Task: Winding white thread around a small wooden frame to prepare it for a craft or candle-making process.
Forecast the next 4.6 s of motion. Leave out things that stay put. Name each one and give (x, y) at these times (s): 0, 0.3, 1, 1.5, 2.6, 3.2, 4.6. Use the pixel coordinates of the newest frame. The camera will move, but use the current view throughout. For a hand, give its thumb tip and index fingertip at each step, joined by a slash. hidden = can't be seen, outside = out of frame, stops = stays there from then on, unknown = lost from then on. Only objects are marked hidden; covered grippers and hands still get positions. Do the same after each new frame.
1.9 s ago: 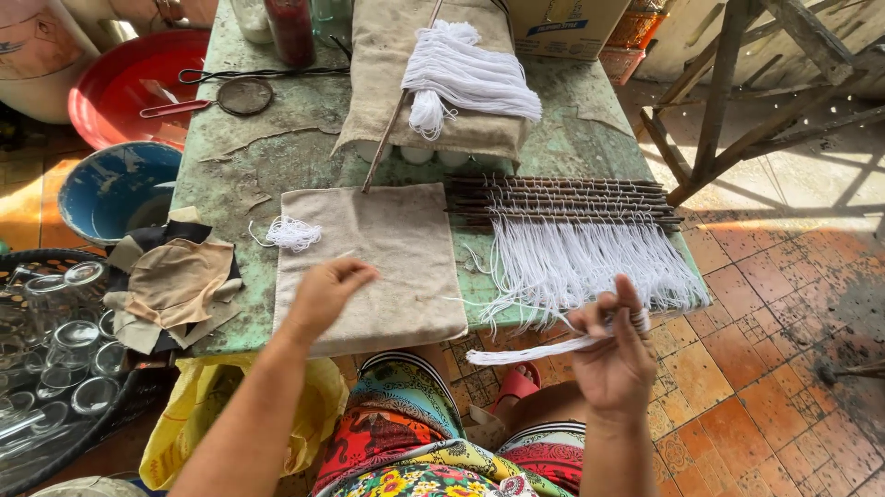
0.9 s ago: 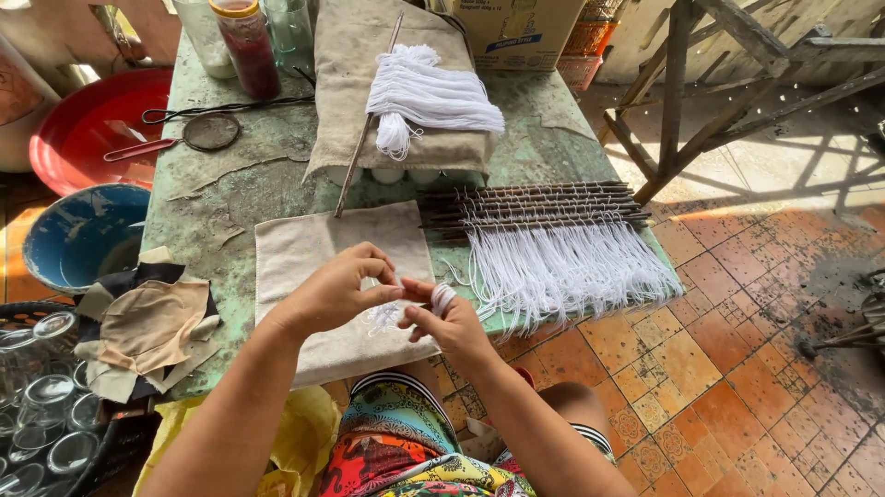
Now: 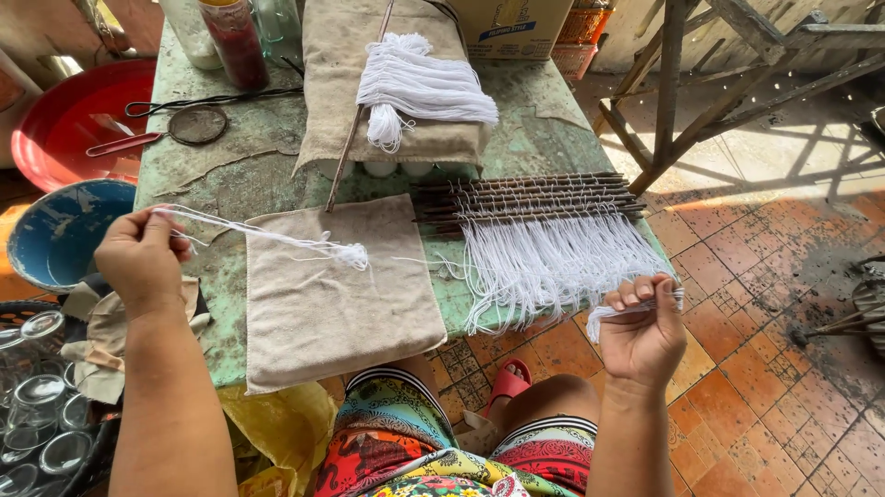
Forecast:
bundle of looped white threads: (622, 309) (642, 319) (474, 358) (495, 337) (517, 345) (472, 361) (484, 343)
small tangle of loose white threads: (339, 253) (305, 262) (321, 253) stops
left hand: (161, 212)/(170, 213) (153, 210)/(153, 208) (449, 348)/(460, 344) (293, 296)/(289, 294) (322, 315)/(311, 314) (450, 337)/(454, 333) (454, 333)/(447, 338)
right hand: (661, 284)/(661, 284) (724, 305)/(717, 307) (460, 338)/(457, 344) (475, 328)/(470, 332) (516, 310)/(515, 308) (455, 337)/(457, 333) (464, 329)/(464, 332)

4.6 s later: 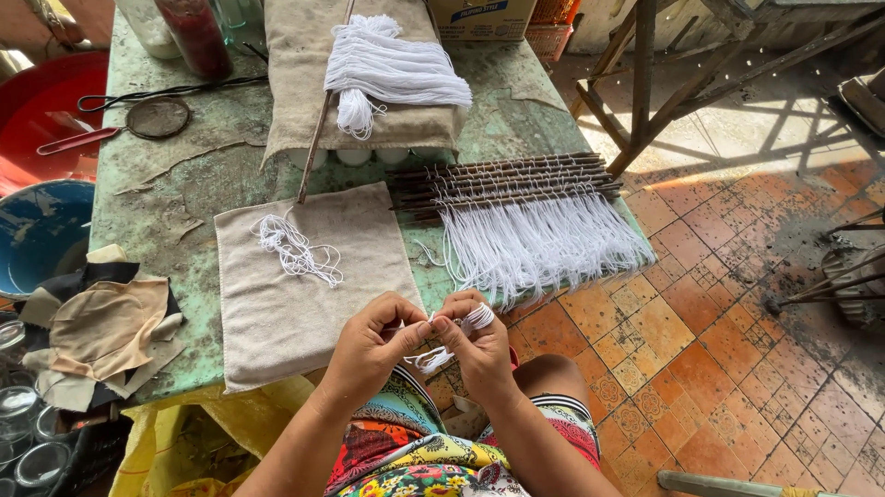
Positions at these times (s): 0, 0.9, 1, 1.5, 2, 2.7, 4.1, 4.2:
bundle of looped white threads: (462, 334) (582, 322) (570, 309) (416, 300) (421, 305) (550, 315) (435, 325) (449, 318)
small tangle of loose white threads: (295, 248) (286, 242) (285, 239) (293, 259) (294, 260) (222, 236) (221, 260) (221, 260)
left hand: (430, 326)/(424, 331) (322, 264)/(321, 263) (325, 269)/(324, 256) (382, 280)/(381, 283) (384, 270)/(388, 243) (204, 220)/(207, 239) (417, 341)/(429, 316) (372, 331)/(383, 339)
right hand: (440, 321)/(440, 324) (592, 301)/(616, 239) (564, 306)/(581, 236) (381, 304)/(384, 267) (390, 295)/(389, 294) (604, 277)/(602, 278) (404, 333)/(398, 331) (437, 307)/(431, 310)

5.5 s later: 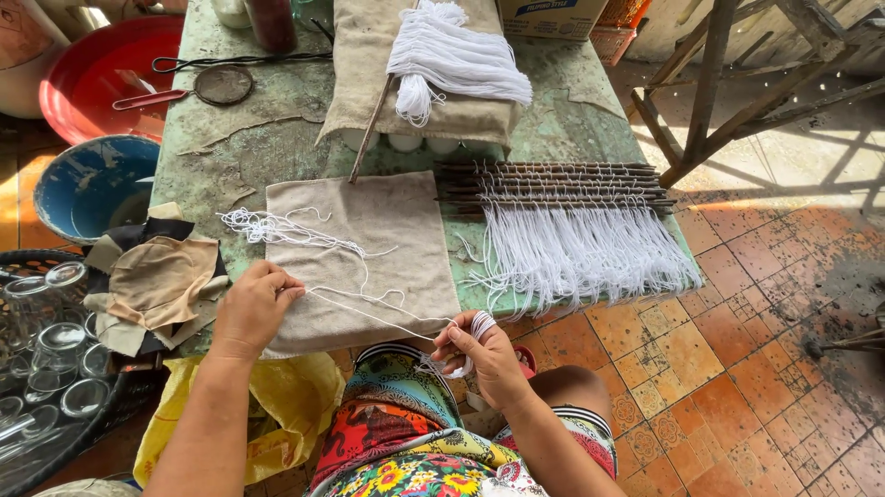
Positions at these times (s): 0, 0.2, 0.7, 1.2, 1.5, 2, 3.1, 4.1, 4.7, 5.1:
bundle of looped white threads: (473, 340) (470, 349) (499, 328) (502, 343) (456, 368) (512, 321) (484, 344) (537, 303) (438, 332) (643, 310)
small tangle of loose white threads: (274, 229) (274, 229) (274, 229) (274, 229) (274, 229) (274, 229) (274, 229) (274, 229) (309, 255) (311, 242)
left hand: (304, 290)/(296, 293) (311, 294)/(302, 297) (402, 298)/(423, 291) (461, 330)/(460, 328) (476, 361)/(480, 355) (464, 327)/(465, 319) (476, 330)/(482, 320) (387, 299)/(378, 298) (389, 259)/(390, 263) (308, 230)/(315, 225)
right hand: (452, 328)/(451, 327) (461, 326)/(458, 325) (453, 338)/(457, 334) (472, 330)/(472, 323) (452, 334)/(448, 342) (480, 313)/(478, 318) (509, 325)/(504, 337) (512, 300)/(536, 252) (425, 302)/(420, 301) (679, 271)/(671, 270)

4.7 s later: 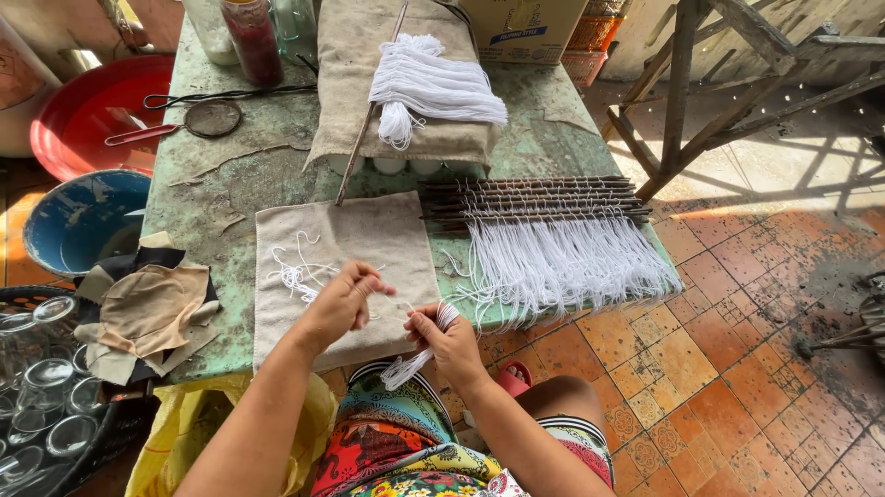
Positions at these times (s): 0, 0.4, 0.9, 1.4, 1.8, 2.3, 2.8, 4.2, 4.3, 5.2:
bundle of looped white threads: (426, 345) (617, 311) (493, 355) (513, 350) (480, 332) (509, 357) (511, 359) (490, 338) (491, 342) (509, 330)
small tangle of loose white threads: (297, 275) (299, 262) (289, 252) stops
left hand: (375, 276)/(377, 280) (296, 251)/(302, 246) (420, 330)/(432, 325) (435, 333)/(443, 323) (466, 348)/(471, 322) (303, 303)/(300, 294) (338, 313)/(333, 311) (463, 342)/(467, 311) (458, 338)/(461, 321) (462, 337)/(461, 329)
right hand: (412, 316)/(408, 315) (647, 272)/(639, 271) (482, 345)/(482, 344) (475, 343)/(471, 344) (445, 341)/(443, 345) (510, 326)/(502, 325) (517, 324)/(509, 323) (458, 330)/(458, 325) (463, 330)/(466, 327) (477, 329)/(477, 331)

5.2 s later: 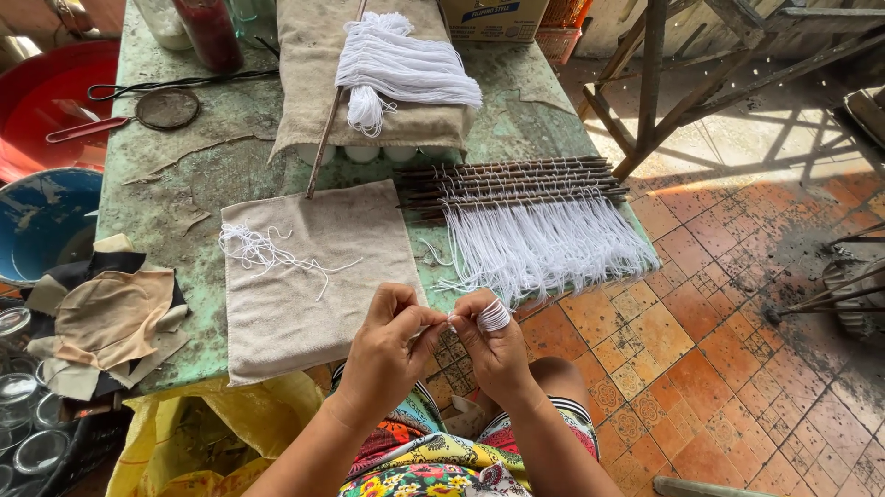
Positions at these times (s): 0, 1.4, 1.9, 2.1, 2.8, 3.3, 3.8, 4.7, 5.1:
bundle of looped white threads: (489, 318) (534, 304) (436, 329) (440, 331) (420, 334) (474, 325) (522, 322) (514, 337) (511, 319)
small tangle of loose white threads: (257, 248) (257, 248) (257, 248) (257, 248) (257, 248) (290, 268) (240, 249) stops
left hand: (442, 327)/(441, 320) (338, 274)/(330, 270) (346, 273)/(339, 272) (352, 278)/(339, 278) (321, 241)/(331, 250) (284, 274)/(281, 272) (333, 274)/(332, 272) (338, 296)/(329, 298) (345, 289)/(351, 293)
right hand: (457, 319)/(458, 321) (504, 319)/(501, 262) (417, 319)/(405, 303) (423, 312)/(413, 293) (396, 339)/(388, 332) (452, 307)/(453, 311) (497, 307)/(496, 309) (534, 300)/(527, 308) (469, 314)/(468, 315)

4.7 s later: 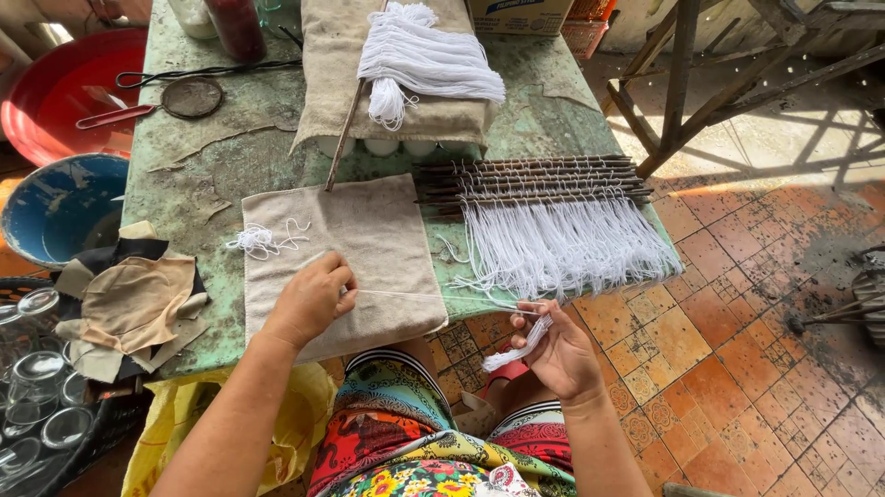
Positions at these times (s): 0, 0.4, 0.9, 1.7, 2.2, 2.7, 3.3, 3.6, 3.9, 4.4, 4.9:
bundle of looped white threads: (531, 340) (530, 322) (484, 334) (489, 314) (485, 323) (449, 366) (556, 323) (459, 321) (441, 332) (496, 315) (533, 310)
small tangle of loose white threads: (261, 240) (261, 240) (261, 240) (261, 240) (261, 240) (261, 240) (285, 229) (261, 248) (287, 266) (326, 282) (252, 242)
left hand: (354, 291)/(346, 292) (362, 285)/(368, 289) (452, 312)/(453, 313) (454, 319)/(453, 318) (448, 318)/(449, 312) (448, 327)/(453, 321) (298, 226)/(295, 227) (423, 303)/(421, 300) (382, 265)/(388, 263) (325, 288)/(320, 287) (331, 268)/(325, 269)
right hand: (553, 303)/(546, 310) (487, 315)/(486, 317) (468, 310)/(466, 303) (459, 307)/(457, 309) (485, 305)/(477, 318) (424, 403)/(434, 402) (558, 321)/(552, 261) (437, 323)/(430, 304) (421, 335)/(411, 330) (473, 298)/(472, 303) (512, 291)/(509, 293)

